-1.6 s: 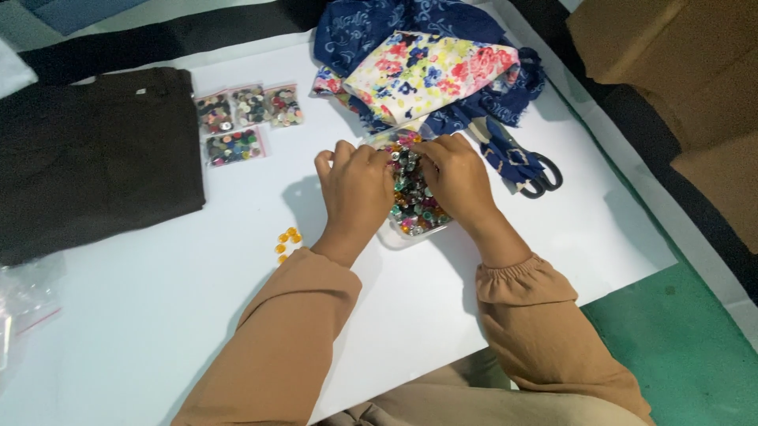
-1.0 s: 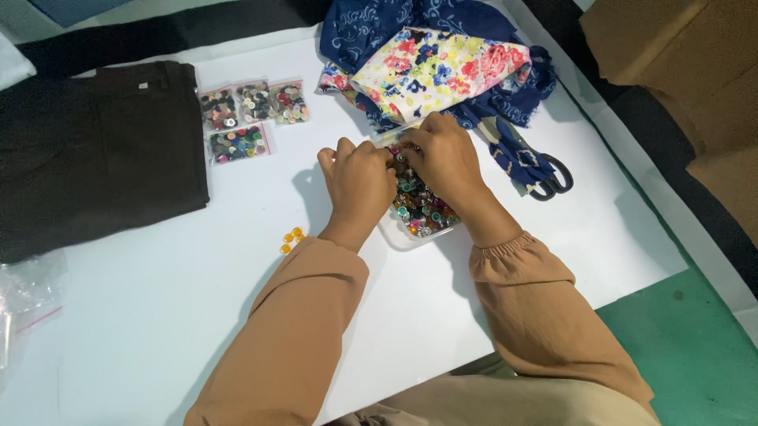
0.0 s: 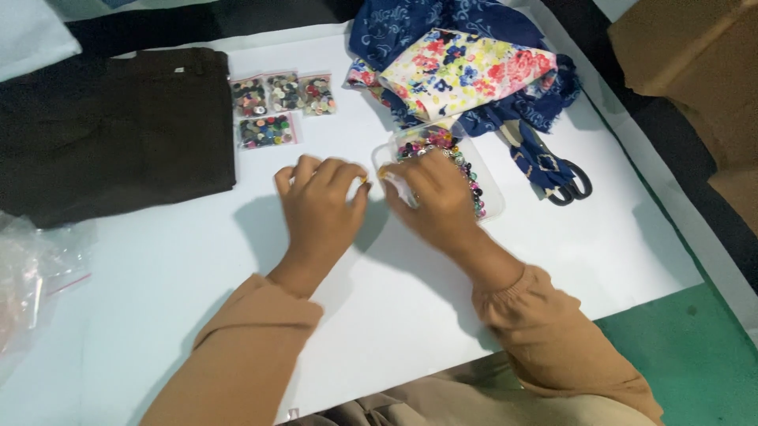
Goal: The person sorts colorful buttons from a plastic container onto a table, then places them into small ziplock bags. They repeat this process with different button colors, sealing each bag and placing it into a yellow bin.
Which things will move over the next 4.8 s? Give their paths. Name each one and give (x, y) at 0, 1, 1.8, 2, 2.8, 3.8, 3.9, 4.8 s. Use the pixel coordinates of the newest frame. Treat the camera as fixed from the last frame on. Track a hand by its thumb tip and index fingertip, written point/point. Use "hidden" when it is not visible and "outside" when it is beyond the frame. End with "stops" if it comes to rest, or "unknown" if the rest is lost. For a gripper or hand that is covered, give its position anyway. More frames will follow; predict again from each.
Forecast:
small clear ziplock bag: hidden hidden hidden hidden outside (229, 213) (239, 216) (260, 229)
left hand: (360, 186)/(363, 177) (309, 266)/(304, 255) outside (2, 362)/outside outside (220, 201)/(218, 203) (237, 204)/(231, 207) (291, 244)/(252, 194)
right hand: (387, 177)/(384, 171) (330, 243)/(335, 236) (80, 336)/(44, 332) (40, 317)/outside outside (262, 190)/(256, 176) (253, 206)/(244, 199) (279, 224)/(272, 216)

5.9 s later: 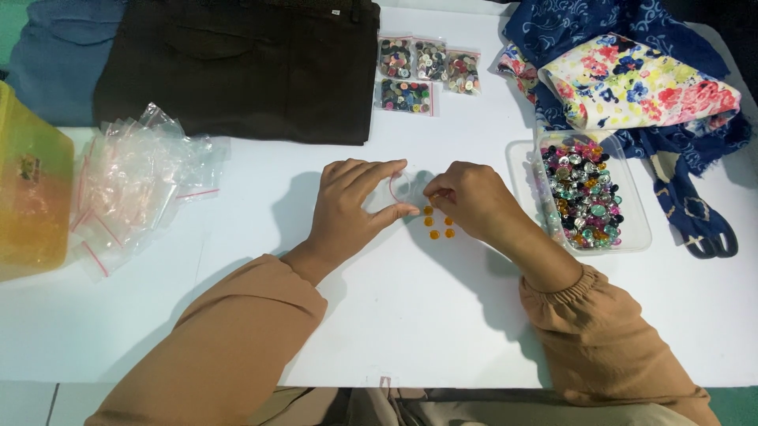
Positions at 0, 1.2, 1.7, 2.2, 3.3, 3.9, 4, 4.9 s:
orange button: (428, 211) (428, 211) (428, 210) (429, 179) hidden hidden hidden hidden
right hand: (438, 200)/(430, 188) (448, 201)/(438, 192) (438, 214)/(426, 200) (432, 189)/(422, 172) (449, 223)/(444, 220) (431, 225)/(423, 215) (435, 223)/(426, 213) (442, 199)/(437, 188)

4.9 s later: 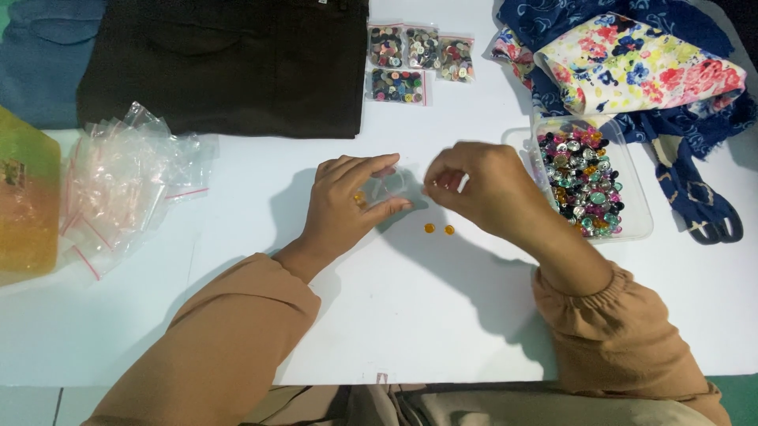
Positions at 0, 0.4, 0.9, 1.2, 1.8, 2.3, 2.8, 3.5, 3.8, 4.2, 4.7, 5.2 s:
small clear ziplock bag: (384, 185) (384, 184) (384, 185) (384, 187) (382, 185) (387, 193) (288, 193) outside outside hidden hidden hidden
orange button: (429, 227) (429, 227) (418, 196) (410, 173) hidden hidden hidden hidden hidden hidden hidden hidden
left hand: (407, 201)/(396, 158) (405, 202)/(396, 158) (404, 202)/(395, 159) (407, 203)/(394, 158) (402, 193)/(398, 153) (400, 187)/(394, 169) (258, 180)/(260, 173) outside outside outside outside (329, 201)/(332, 192)
right hand: (434, 190)/(428, 180) (449, 232)/(441, 227) (434, 219)/(429, 219) (406, 184)/(407, 168) (411, 183)/(403, 177) (399, 175)/(400, 162) (308, 203)/(307, 198) outside outside outside/(1, 232) (44, 191)/(53, 186) (433, 185)/(424, 176)

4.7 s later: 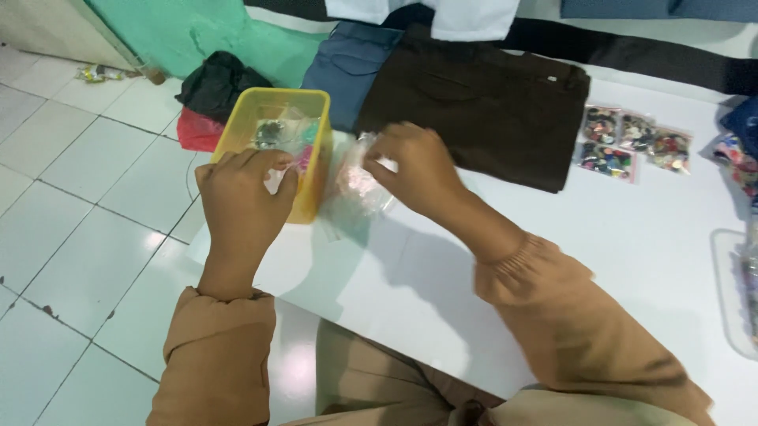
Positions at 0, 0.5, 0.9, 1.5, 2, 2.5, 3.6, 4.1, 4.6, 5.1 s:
left hand: (291, 172)/(288, 166) (561, 231)/(566, 225) outside outside outside outside outside outside outside (649, 251)/(667, 241)
right hand: (369, 163)/(372, 162) (650, 248)/(646, 237) outside outside outside outside outside outside outside (687, 286)/(688, 286)

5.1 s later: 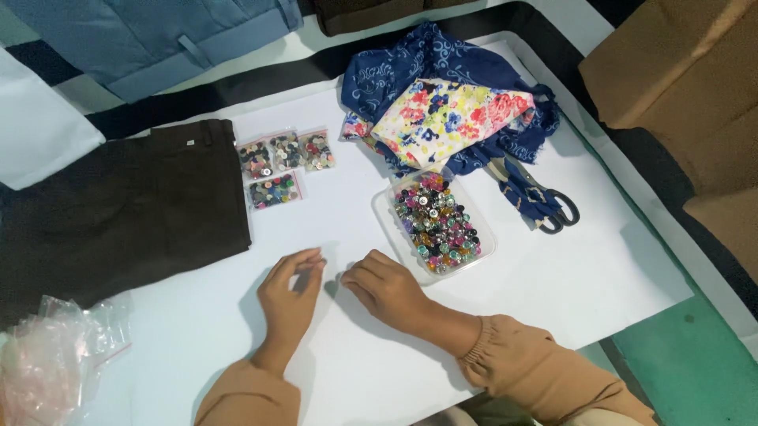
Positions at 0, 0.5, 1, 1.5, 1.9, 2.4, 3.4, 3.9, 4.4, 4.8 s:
left hand: (319, 264)/(318, 253) (311, 277)/(314, 262) (406, 228)/(417, 220) (408, 227)/(411, 225) (421, 213)/(422, 219) (391, 225)/(395, 219) (312, 270)/(311, 258) (413, 232)/(416, 226) (409, 223)/(414, 221) (412, 218)/(415, 218)
right hand: (346, 280)/(345, 282) (371, 260)/(360, 249) (447, 255)/(445, 244) (450, 255)/(449, 248) (448, 248)/(446, 243) (445, 216)/(443, 212) (354, 255)/(344, 250) (442, 214)/(437, 208) (441, 244)/(439, 227) (431, 231)/(429, 220)

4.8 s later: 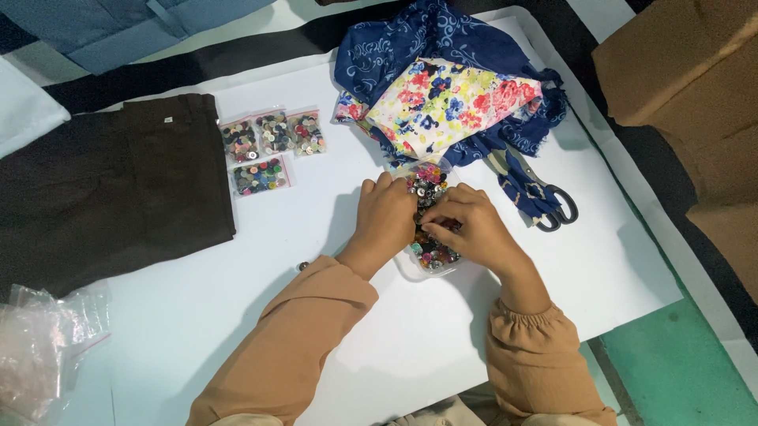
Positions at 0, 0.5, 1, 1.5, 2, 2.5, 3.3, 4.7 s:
silver-backed button: hidden hidden (404, 212) (328, 226) (305, 260) (310, 259) (320, 259) (320, 259)
left hand: (404, 213)/(408, 213) (413, 206)/(414, 205) (397, 214)/(399, 207) (323, 229)/(326, 218) (299, 261)/(305, 255) (356, 252)/(361, 245) (411, 241)/(418, 246) (348, 238)/(351, 236)
right hand: (424, 229)/(422, 218) (415, 241)/(414, 224) (418, 215)/(418, 210) (379, 242)/(384, 249) (327, 258)/(328, 256) (412, 226)/(409, 217) (445, 240)/(440, 230) (441, 221)/(444, 220)

